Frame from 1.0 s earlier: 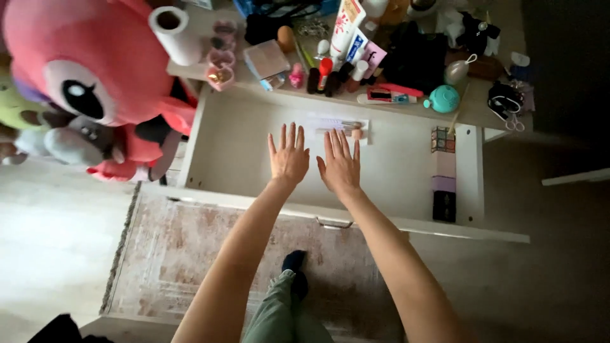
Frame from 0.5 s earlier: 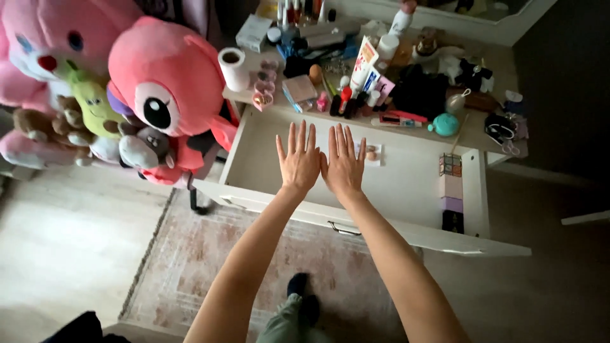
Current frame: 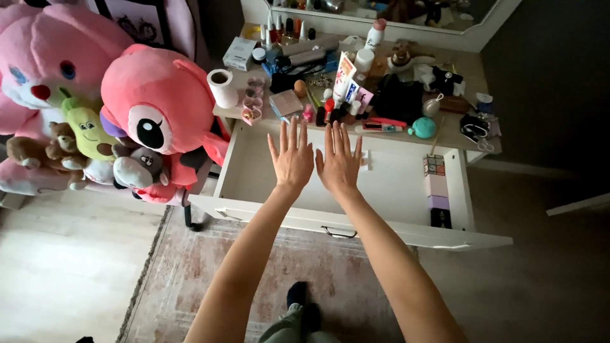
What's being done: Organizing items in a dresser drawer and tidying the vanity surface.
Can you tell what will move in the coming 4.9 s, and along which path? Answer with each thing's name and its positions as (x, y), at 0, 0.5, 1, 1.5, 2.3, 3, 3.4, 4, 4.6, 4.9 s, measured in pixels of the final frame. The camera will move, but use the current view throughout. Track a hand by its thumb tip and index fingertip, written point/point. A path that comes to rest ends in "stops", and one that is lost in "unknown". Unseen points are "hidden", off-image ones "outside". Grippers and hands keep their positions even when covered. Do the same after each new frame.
grey-green nail polish bottle with white cap: hidden hidden hidden hidden hidden hidden hidden (274, 30) (268, 14) (271, 25)
left hand: (311, 146)/(303, 121) (325, 148)/(317, 124) (324, 148)/(316, 122) (302, 125)/(292, 101) (273, 45)/(263, 28) (275, 34)/(279, 31) (278, 31)/(281, 30) (270, 35)/(271, 35) (269, 27)/(266, 18) (261, 14)/(269, 17)
right hand: (318, 150)/(330, 125) (330, 152)/(343, 127) (329, 150)/(342, 124) (307, 125)/(317, 98) (283, 44)/(289, 19) (286, 29)/(283, 23) (285, 24)/(285, 22) (277, 28)/(273, 24) outside (276, 5)/(273, 2)

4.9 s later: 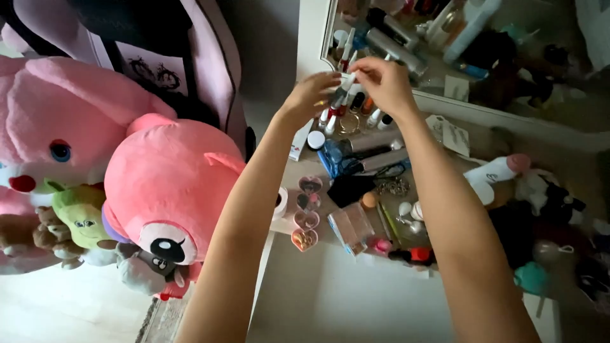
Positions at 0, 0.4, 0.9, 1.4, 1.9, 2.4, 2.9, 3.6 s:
grey-green nail polish bottle with white cap: (341, 91) (349, 110) (328, 105) (315, 108) (332, 120) (342, 123) stops
pale nail polish bottle with white cap: (331, 126) (332, 126) (333, 126) (334, 126) (353, 130) (360, 132) (355, 128) (351, 123)
left hand: (330, 74)/(340, 73) (342, 111)/(349, 108) (325, 112)/(327, 108) (314, 108)/(324, 106) (336, 123)/(342, 123) (349, 132)/(354, 123) (339, 110)/(352, 118) (337, 108)/(346, 115)
right hand: (358, 71)/(354, 65) (367, 89)/(361, 74) (337, 124)/(343, 114) (341, 114)/(347, 106) (364, 105)/(374, 106) (365, 107)/(364, 107) (363, 105)/(355, 105) (389, 112)/(401, 108)

